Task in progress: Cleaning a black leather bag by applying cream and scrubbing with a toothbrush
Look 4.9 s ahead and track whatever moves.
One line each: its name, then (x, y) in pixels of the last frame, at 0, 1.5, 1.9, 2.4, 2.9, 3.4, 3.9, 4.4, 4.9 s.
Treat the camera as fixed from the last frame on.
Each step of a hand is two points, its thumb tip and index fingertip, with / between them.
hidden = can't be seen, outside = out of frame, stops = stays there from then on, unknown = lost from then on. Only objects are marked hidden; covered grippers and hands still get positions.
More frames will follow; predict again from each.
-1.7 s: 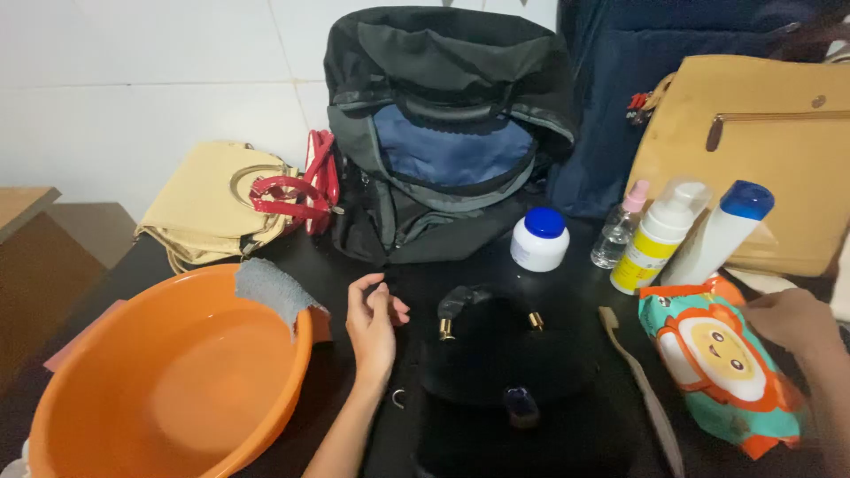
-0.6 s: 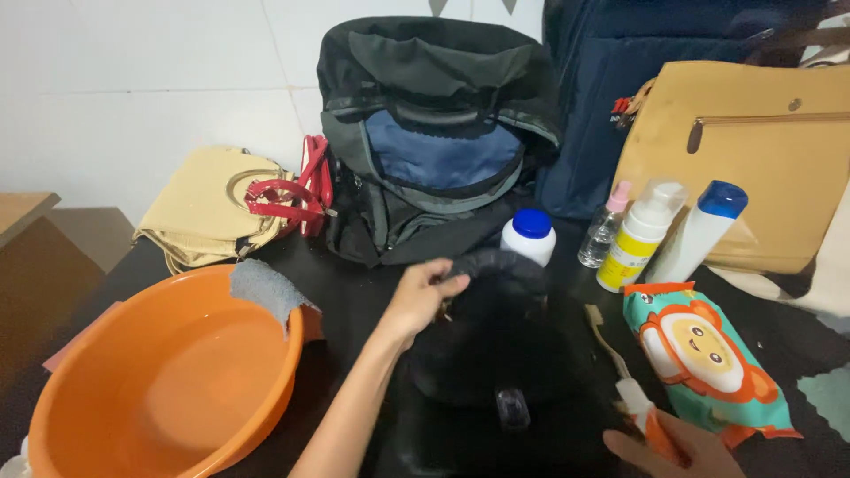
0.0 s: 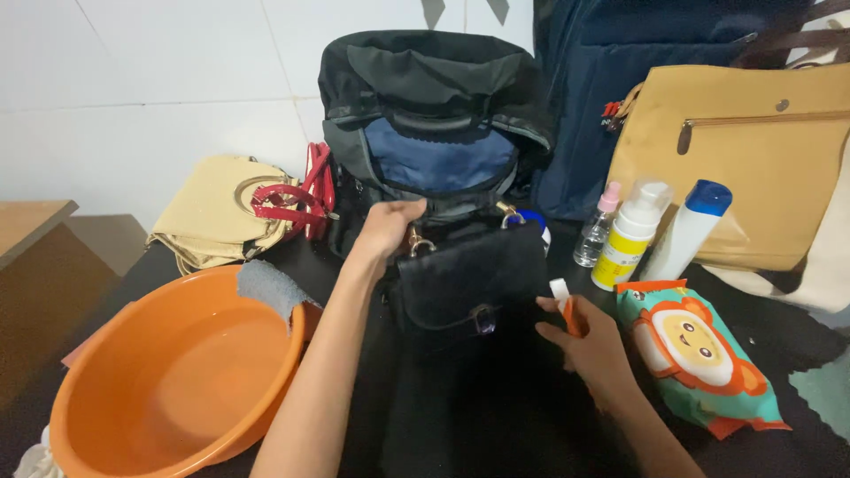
orange tube with white flip cap: (570, 313) (526, 416) (532, 410) (533, 416) (520, 422) (552, 376) (554, 370) (547, 365) (543, 367)
left hand: (429, 205)/(426, 211) (475, 350)/(472, 355) (480, 360)/(476, 374) (472, 360)/(475, 389) (442, 336)/(448, 374) (450, 333)/(449, 325) (464, 327)/(495, 299) (457, 330)/(506, 336) (454, 325)/(507, 334)
right hand: (540, 327)/(543, 309) (498, 380)/(491, 385) (497, 384)/(492, 411) (500, 387)/(496, 421) (494, 414)/(491, 431) (533, 348)/(511, 348) (547, 323)/(516, 347) (522, 366)/(524, 377) (524, 372)/(522, 375)

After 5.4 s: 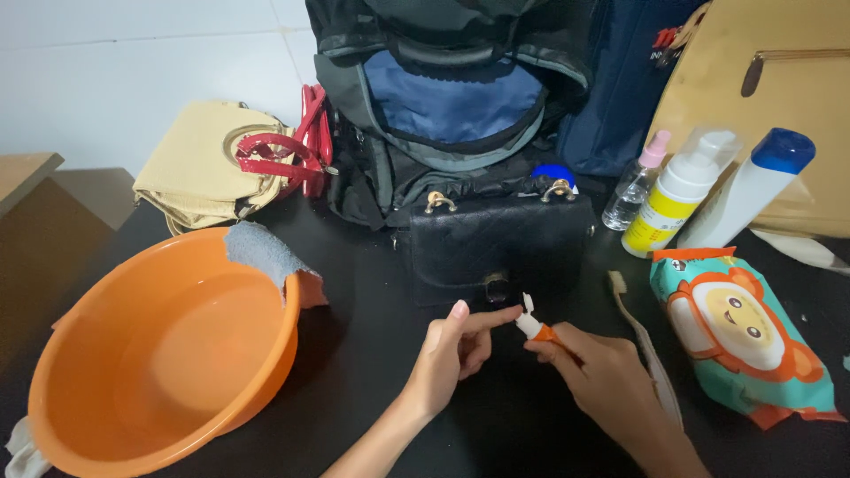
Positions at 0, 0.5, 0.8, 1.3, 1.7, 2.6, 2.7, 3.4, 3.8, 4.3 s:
orange tube with white flip cap: (555, 344) (555, 344) (554, 343) (564, 336) (561, 335) (609, 326) (608, 329) (605, 333) (598, 336) (581, 334)
left hand: (461, 303)/(519, 312) (460, 302)/(518, 310) (455, 298)/(519, 312) (484, 301)/(468, 243) (487, 305)/(473, 246) (512, 305)/(526, 243) (518, 307)/(527, 245) (496, 323)/(490, 266) (528, 327)/(510, 262) (467, 298)/(513, 280)
right hand: (535, 352)/(549, 358) (535, 353)/(552, 359) (535, 352)/(552, 357) (539, 337)/(553, 347) (535, 338)/(549, 344) (579, 317)/(600, 320) (576, 319)/(597, 321) (573, 323)/(595, 324) (567, 327)/(590, 324) (555, 332)/(567, 329)

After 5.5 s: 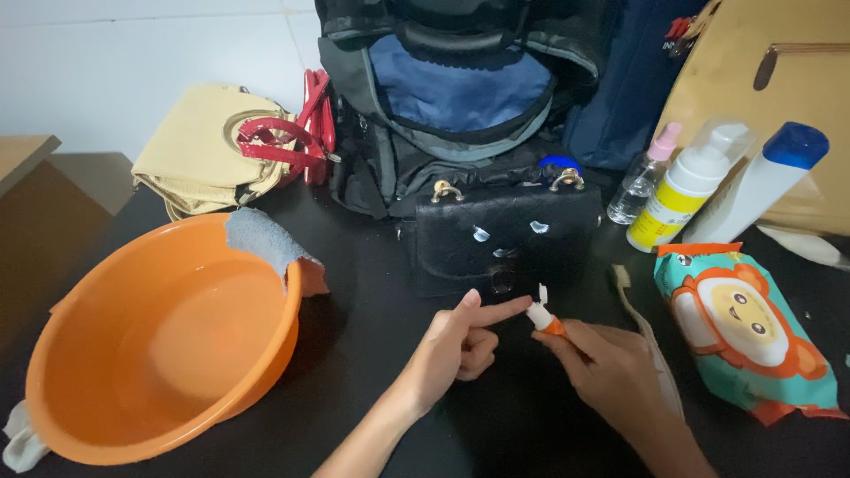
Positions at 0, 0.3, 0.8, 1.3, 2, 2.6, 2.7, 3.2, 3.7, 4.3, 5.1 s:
orange tube with white flip cap: (559, 332) (556, 333) (555, 332) (551, 332) (564, 326) (555, 333) (554, 333) (553, 334) (553, 331) (552, 332) (628, 312)
left hand: (473, 292)/(527, 298) (473, 293)/(525, 299) (464, 297)/(511, 294) (464, 303)/(447, 245) (492, 313)/(509, 292) (479, 297)/(522, 299) (478, 297)/(520, 298) (481, 299)/(521, 301) (463, 297)/(456, 249) (466, 301)/(452, 245) (523, 301)/(524, 248)
right hand: (541, 334)/(564, 352) (539, 333)/(567, 356) (539, 335)/(547, 335) (532, 334)/(541, 328) (543, 326)/(552, 306) (537, 340)/(542, 333) (536, 339)/(543, 336) (536, 341)/(547, 340) (534, 341)/(548, 333) (534, 336)/(545, 330) (598, 304)/(609, 298)

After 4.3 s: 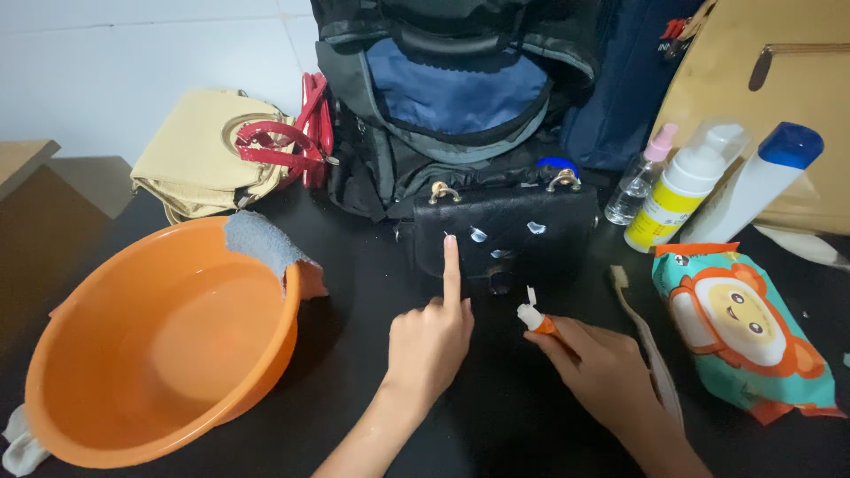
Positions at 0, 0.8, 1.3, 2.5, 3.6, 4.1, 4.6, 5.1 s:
orange tube with white flip cap: (551, 332) (634, 315) (644, 311) (611, 318) (548, 349) (528, 392) (535, 412) (661, 363)
left hand: (465, 302)/(451, 246) (522, 301)/(522, 249) (550, 278)/(557, 224) (434, 306)/(420, 249) (501, 332)/(501, 288) (468, 310)/(504, 309) (496, 339)/(529, 344) (499, 325)/(508, 324)
right hand: (533, 337)/(545, 331) (597, 304)/(607, 298) (602, 296)/(616, 297) (585, 307)/(603, 310) (521, 361)/(517, 331) (501, 406)/(501, 397) (484, 417)/(478, 411) (630, 365)/(640, 347)

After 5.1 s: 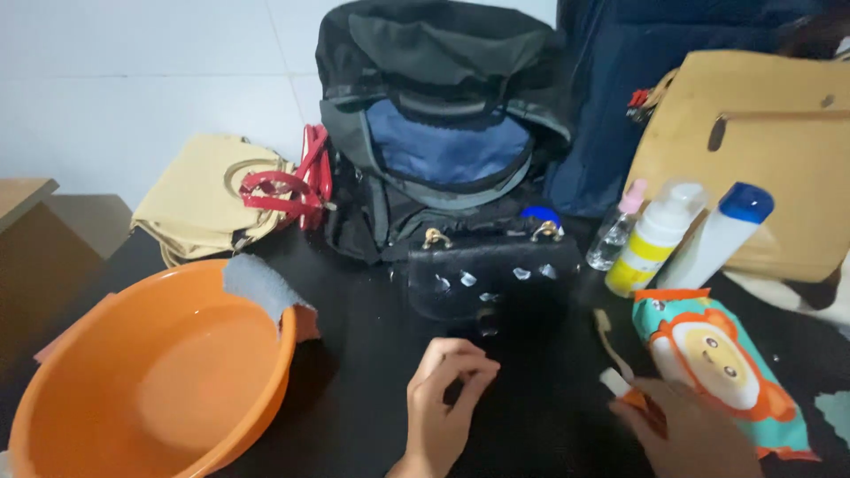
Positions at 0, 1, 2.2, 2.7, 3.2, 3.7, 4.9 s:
orange tube with white flip cap: (644, 406) (666, 429) stops
clear spray bottle with pink top: (615, 230) (617, 173) (537, 475) (555, 413) (517, 451) (552, 430) (575, 409)
left hand: (489, 368)/(498, 368) (490, 382)/(494, 382) (505, 395)/(516, 378) (460, 352)/(480, 370) (498, 388)/(483, 410) (461, 339)/(488, 363) (474, 361)/(503, 367)
right hand: (617, 408)/(626, 390) (657, 149)/(650, 158) (581, 460)/(568, 450) (548, 392)/(520, 359) outside/(485, 404) (536, 460)/(516, 352) (527, 425)/(564, 349)

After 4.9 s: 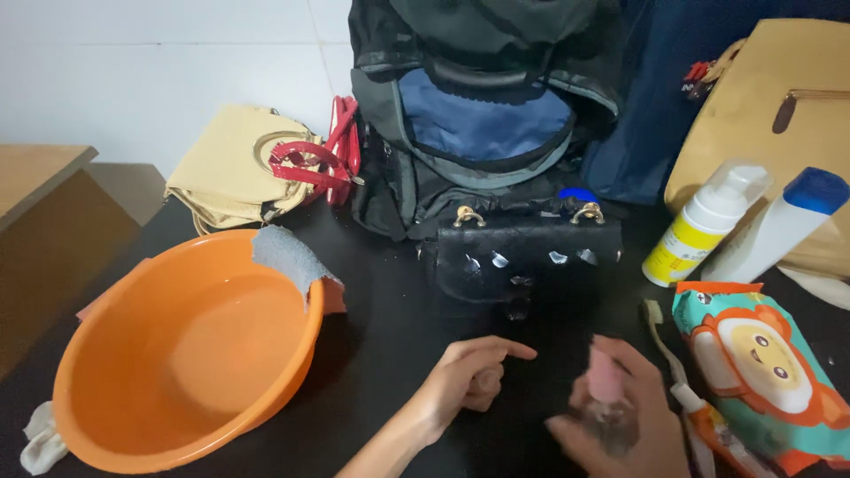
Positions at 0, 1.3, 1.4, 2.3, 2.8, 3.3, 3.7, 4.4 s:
clear spray bottle with pink top: (608, 405) (706, 368) (701, 378) (523, 385) (579, 369) (586, 391) (529, 429) (541, 431)
left hand: (502, 348)/(532, 356) (504, 348)/(529, 368) (506, 349)/(529, 368) (505, 349)/(510, 369) (503, 347)/(527, 365) (482, 330)/(506, 329) (513, 379)/(535, 356) (516, 399)/(537, 331)
right hand: (555, 416)/(599, 342) (678, 347)/(737, 322) (674, 368)/(743, 320) (507, 366)/(513, 339) (564, 341)/(576, 322) (563, 383)/(577, 340) (521, 448)/(543, 341) (521, 425)/(558, 333)

